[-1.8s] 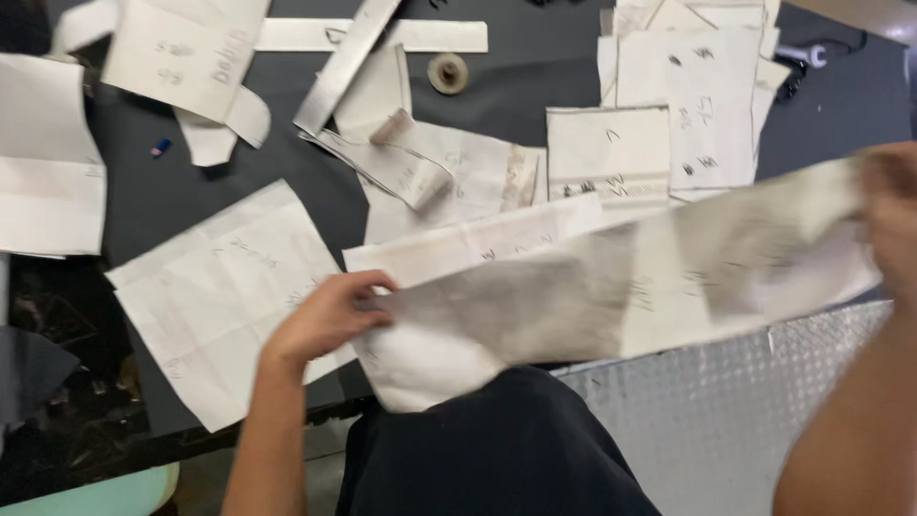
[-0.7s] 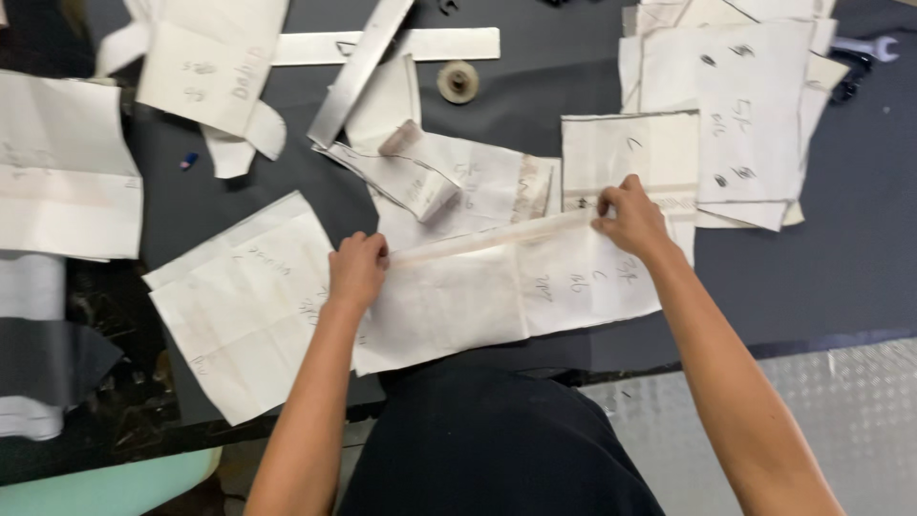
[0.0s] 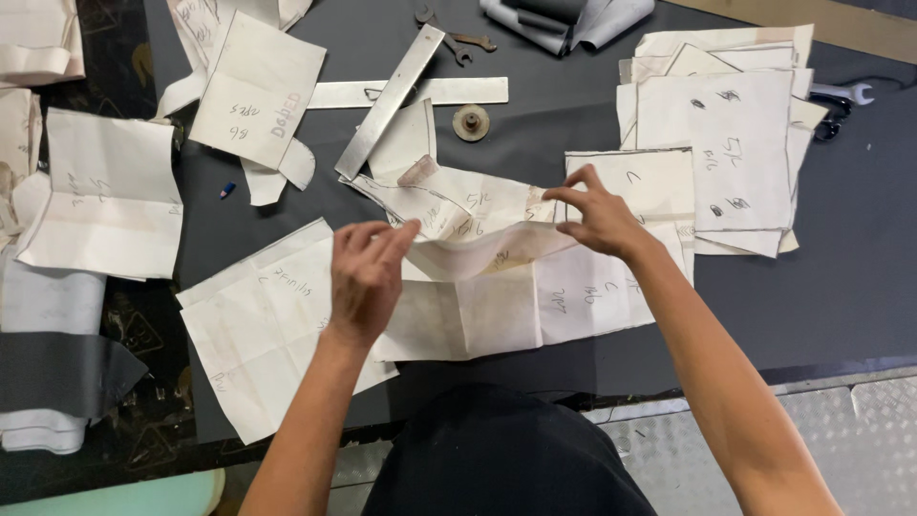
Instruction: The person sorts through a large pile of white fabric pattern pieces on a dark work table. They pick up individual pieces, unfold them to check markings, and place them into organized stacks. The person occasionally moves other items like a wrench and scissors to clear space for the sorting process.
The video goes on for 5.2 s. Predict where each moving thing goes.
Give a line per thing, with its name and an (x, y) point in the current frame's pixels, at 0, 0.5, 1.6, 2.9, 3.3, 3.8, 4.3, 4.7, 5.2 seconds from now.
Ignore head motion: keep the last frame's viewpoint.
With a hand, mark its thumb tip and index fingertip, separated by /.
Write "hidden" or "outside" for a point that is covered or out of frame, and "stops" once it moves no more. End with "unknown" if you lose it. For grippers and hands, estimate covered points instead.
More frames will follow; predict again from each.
long stained white pattern strip: (484, 255) (440, 224) (511, 318) (457, 323) stops
folded cream pattern piece marked 3/5 DOBED: (258, 90) (258, 90) (258, 90) (225, 32) (376, 104) (620, 313) (748, 396) (776, 481) (631, 438)
left hand: (394, 240)/(410, 221) (382, 170)/(383, 116) (409, 309)/(392, 274) (216, 88)/(209, 88) (426, 270)/(428, 266) (499, 363)/(511, 363) (546, 386)/(567, 320) (533, 397)/(539, 370) (486, 383)/(472, 364)
right hand: (563, 226)/(552, 200) (486, 233)/(471, 141) (576, 275)/(570, 232) (531, 319)/(529, 312) (540, 250)/(520, 234) (716, 274)/(654, 259) (571, 349)/(557, 345) (543, 383)/(532, 335) (526, 345)/(525, 338)

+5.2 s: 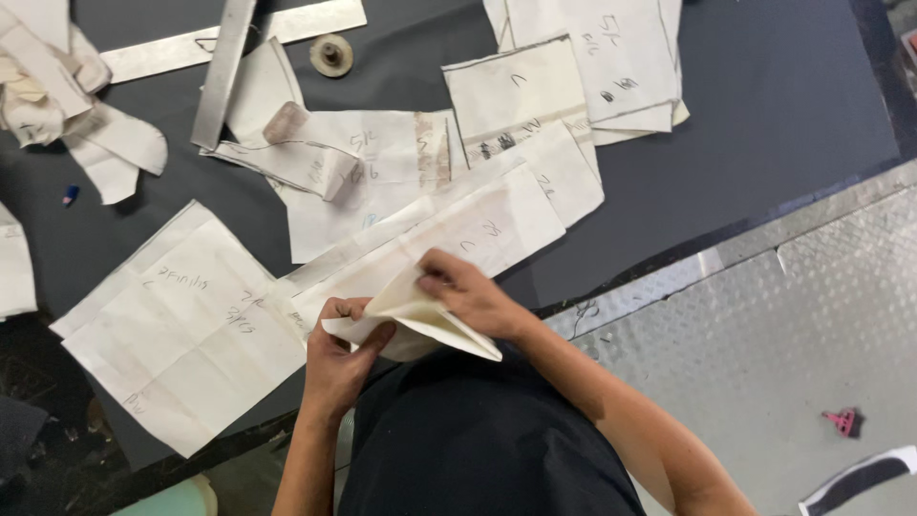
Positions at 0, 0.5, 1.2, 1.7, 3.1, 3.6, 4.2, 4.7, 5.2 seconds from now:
long white pattern piece marked 3/r C BG 2pcs: (458, 193) (458, 193) (458, 193) (458, 193) (410, 233) (445, 227) (366, 33) stops
long stained white pattern strip: (437, 244) (427, 258) (416, 275) (439, 304) (417, 234) (450, 216) hidden hidden hidden
folded cream pattern piece marked 3/5 DOBED: (413, 318) (413, 274) (417, 276) (433, 313) (422, 248) (444, 214) (322, 21) stops
square cream pattern piece with black scribbles: (516, 103) (516, 103) (516, 103) (516, 103) (516, 103) (516, 103) (509, 125) (557, 124) (518, 157)
white pattern sheet with taped edge marked 5/r B/6: (365, 179) (365, 179) (365, 179) (365, 179) (365, 179) (365, 179) (365, 179) (395, 181) (422, 194)
left hand: (388, 324)/(371, 309) (314, 313)/(277, 288) (406, 293)/(380, 252) (419, 316)/(425, 287) (477, 275)/(506, 176) (411, 213)/(398, 177) (337, 125)/(307, 90) (367, 217)/(316, 203) (378, 240)/(334, 218)
right hand: (424, 278)/(424, 272) (532, 194)/(540, 192) (525, 244)/(535, 228) (540, 300)/(531, 292) (458, 291)/(460, 249) (556, 185)/(559, 171) (550, 149)/(585, 131) (585, 148)/(588, 135) (552, 169)/(554, 158)

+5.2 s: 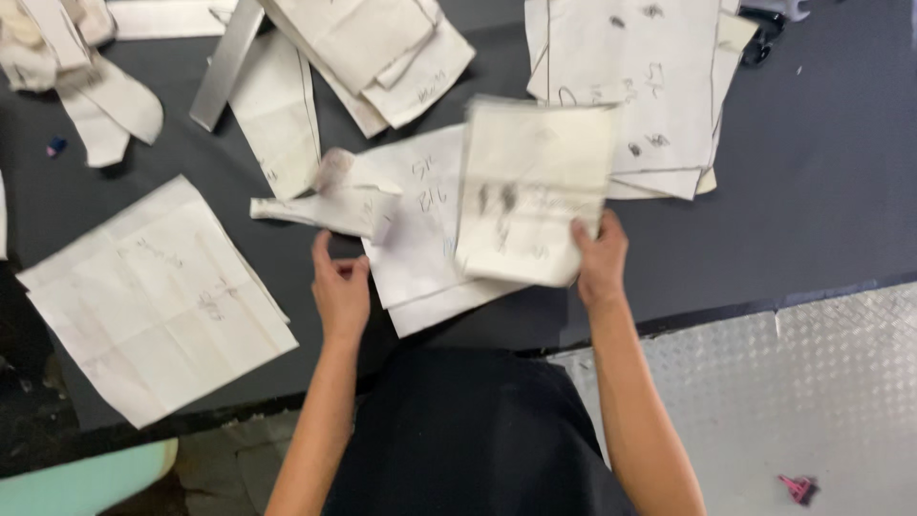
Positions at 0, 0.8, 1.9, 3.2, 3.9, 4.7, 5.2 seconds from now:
square cream pattern piece with black scribbles: (537, 191) (649, 29) stops
white pattern sheet with taped edge marked 5/r B/6: (427, 215) (395, 152) (398, 124) stops
narrow curved pattern strip with taped end: (337, 208) (267, 203) (264, 154) stops
cream pattern sheet marked 2/r 3pcs: (444, 304) (465, 253) (663, 243) (162, 297) (126, 272) (121, 270) (48, 302)
white pattern sheet marked 2 finish 3pcs: (158, 301) (158, 301) (158, 301) (158, 301) (42, 241) (97, 283) outside
white pattern sheet marked 3/R 5pcs: hidden hidden hidden (51, 204) (38, 225) (92, 284) outside
left hand: (371, 261)/(327, 229) (361, 196)/(301, 156) (464, 281)/(457, 242) (66, 337)/(25, 325) (37, 317)/outside (112, 360)/(87, 322) outside
right hand: (572, 219)/(577, 207) (529, 263)/(554, 230) (700, 321)/(717, 259) (253, 326)/(271, 326) (169, 275)/(212, 248) (217, 275)/(231, 249) (212, 276)/(224, 255)

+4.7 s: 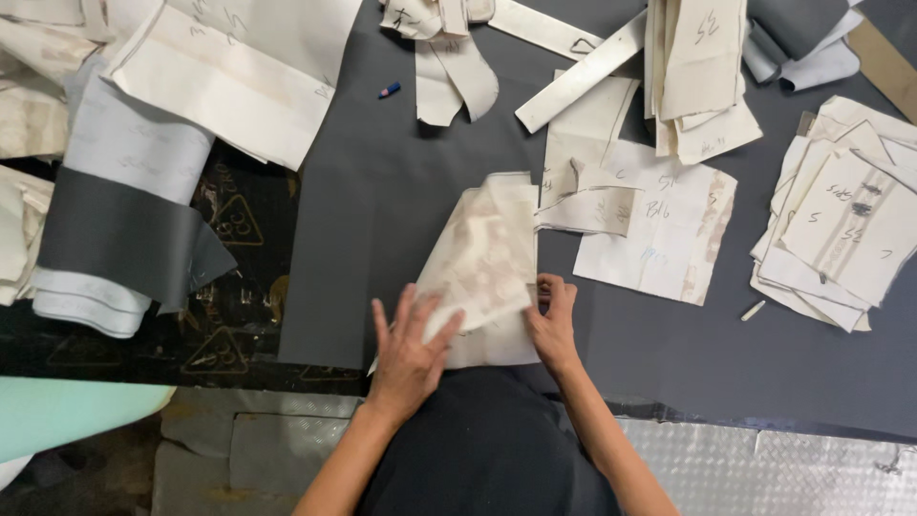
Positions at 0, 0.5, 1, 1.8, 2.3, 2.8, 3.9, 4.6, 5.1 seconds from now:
cream pattern sheet marked 2/r 3pcs: (473, 272) (370, 271) (246, 337) (499, 292) (521, 272) (605, 278) (471, 278) (481, 318) (480, 300)
white pattern sheet marked 2 finish 3pcs: (466, 280) (340, 260) (218, 319) (472, 273) (431, 256) (508, 243) (447, 275) (459, 312) (454, 291)
white pattern sheet marked 3/R 5pcs: (466, 280) (326, 264) (188, 324) (449, 265) (384, 270) (367, 259) (430, 272) (438, 306) (435, 287)
square white pattern sheet with outlined edges: (494, 344) (494, 344) (494, 344) (494, 344) (494, 344) (494, 344) (452, 279) (464, 315) (458, 294)
left hand: (438, 349)/(449, 311) (299, 320)/(271, 300) (155, 379)/(117, 351) (396, 288)/(392, 265) (369, 281)/(377, 278) (302, 287)/(296, 269) (392, 300)/(375, 271) (383, 313)/(384, 294) (379, 316)/(375, 294)
right hand: (522, 302)/(536, 283) (526, 303)/(531, 286) (526, 304)/(535, 284) (562, 281)/(542, 272) (576, 287)/(583, 283) (654, 305)/(664, 285) (509, 300)/(521, 283) (533, 318)/(536, 301) (534, 314)/(530, 296)

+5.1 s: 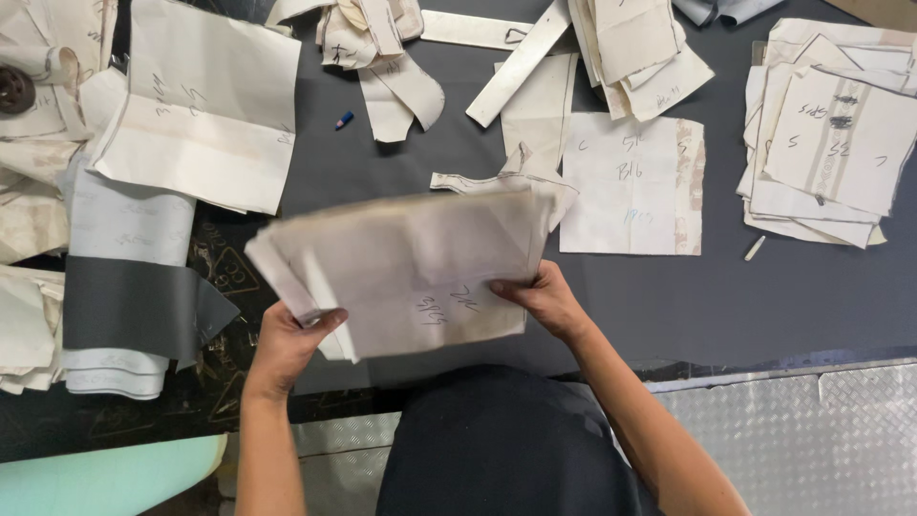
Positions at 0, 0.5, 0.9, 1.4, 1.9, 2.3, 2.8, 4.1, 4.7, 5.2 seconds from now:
cream pattern sheet marked 2/r 3pcs: (415, 275) (420, 278) (418, 274) (430, 166) (415, 27) stops
white pattern sheet marked 2 finish 3pcs: (401, 275) (408, 281) (407, 277) (427, 172) hidden hidden hidden hidden hidden hidden
white pattern sheet marked 3/R 5pcs: (394, 278) (403, 283) (401, 280) (425, 175) hidden hidden hidden hidden hidden hidden
square white pattern sheet with outlined edges: (408, 278) (414, 283) (412, 280) (431, 175) hidden hidden hidden hidden hidden hidden
creased white pattern sheet marked 2/5 3pcs: (201, 107) (201, 107) (201, 107) (201, 107) (201, 107) (182, 65) (277, 227) (74, 276) (376, 307) (397, 281)
creased white rectangular pattern sheet: hidden hidden hidden hidden hidden (205, 76) (297, 233) (402, 259) (363, 222) (361, 241)
left hand: (344, 314)/(339, 295) (368, 290)/(352, 270) (363, 292)/(350, 274) (391, 236)/(376, 215) (397, 137)/(377, 119) (241, 133)/(221, 134) (275, 260)/(274, 248) (27, 362)/(5, 347) (337, 301)/(287, 281) (329, 302)/(295, 271)
right hand: (493, 286)/(489, 270) (480, 271)/(491, 249) (494, 260)/(490, 246) (558, 133)/(562, 114) (520, 301)/(520, 286) (506, 302)/(504, 291) (458, 249)/(448, 243) (435, 289)/(457, 226) (448, 250)/(466, 237) (469, 269)/(456, 227)

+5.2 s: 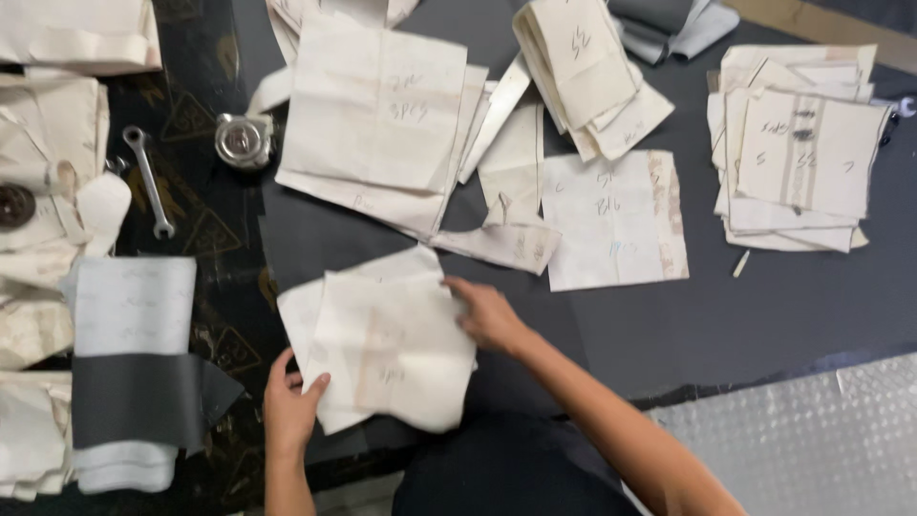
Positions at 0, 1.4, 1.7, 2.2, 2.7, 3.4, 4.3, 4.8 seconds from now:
creased white pattern sheet marked 2/5 3pcs: (394, 344) (391, 117) (418, 102) (436, 57) (450, 50) stops
creased white rectangular pattern sheet: (351, 308) (359, 113) (382, 102) (398, 81) (415, 86) stops
left hand: (329, 373)/(290, 347) (307, 157)/(261, 131) (365, 158)/(329, 175) (383, 134)/(374, 132) (258, 342)/(195, 320) (251, 369)/(208, 345) (126, 371)/(72, 340) (39, 260)/outside
right hand: (462, 317)/(442, 277) (520, 338)/(512, 311) (509, 336)/(503, 311) (496, 329)/(492, 304) (502, 326)/(499, 300) (502, 326)/(499, 300) (477, 297)/(479, 275) unknown

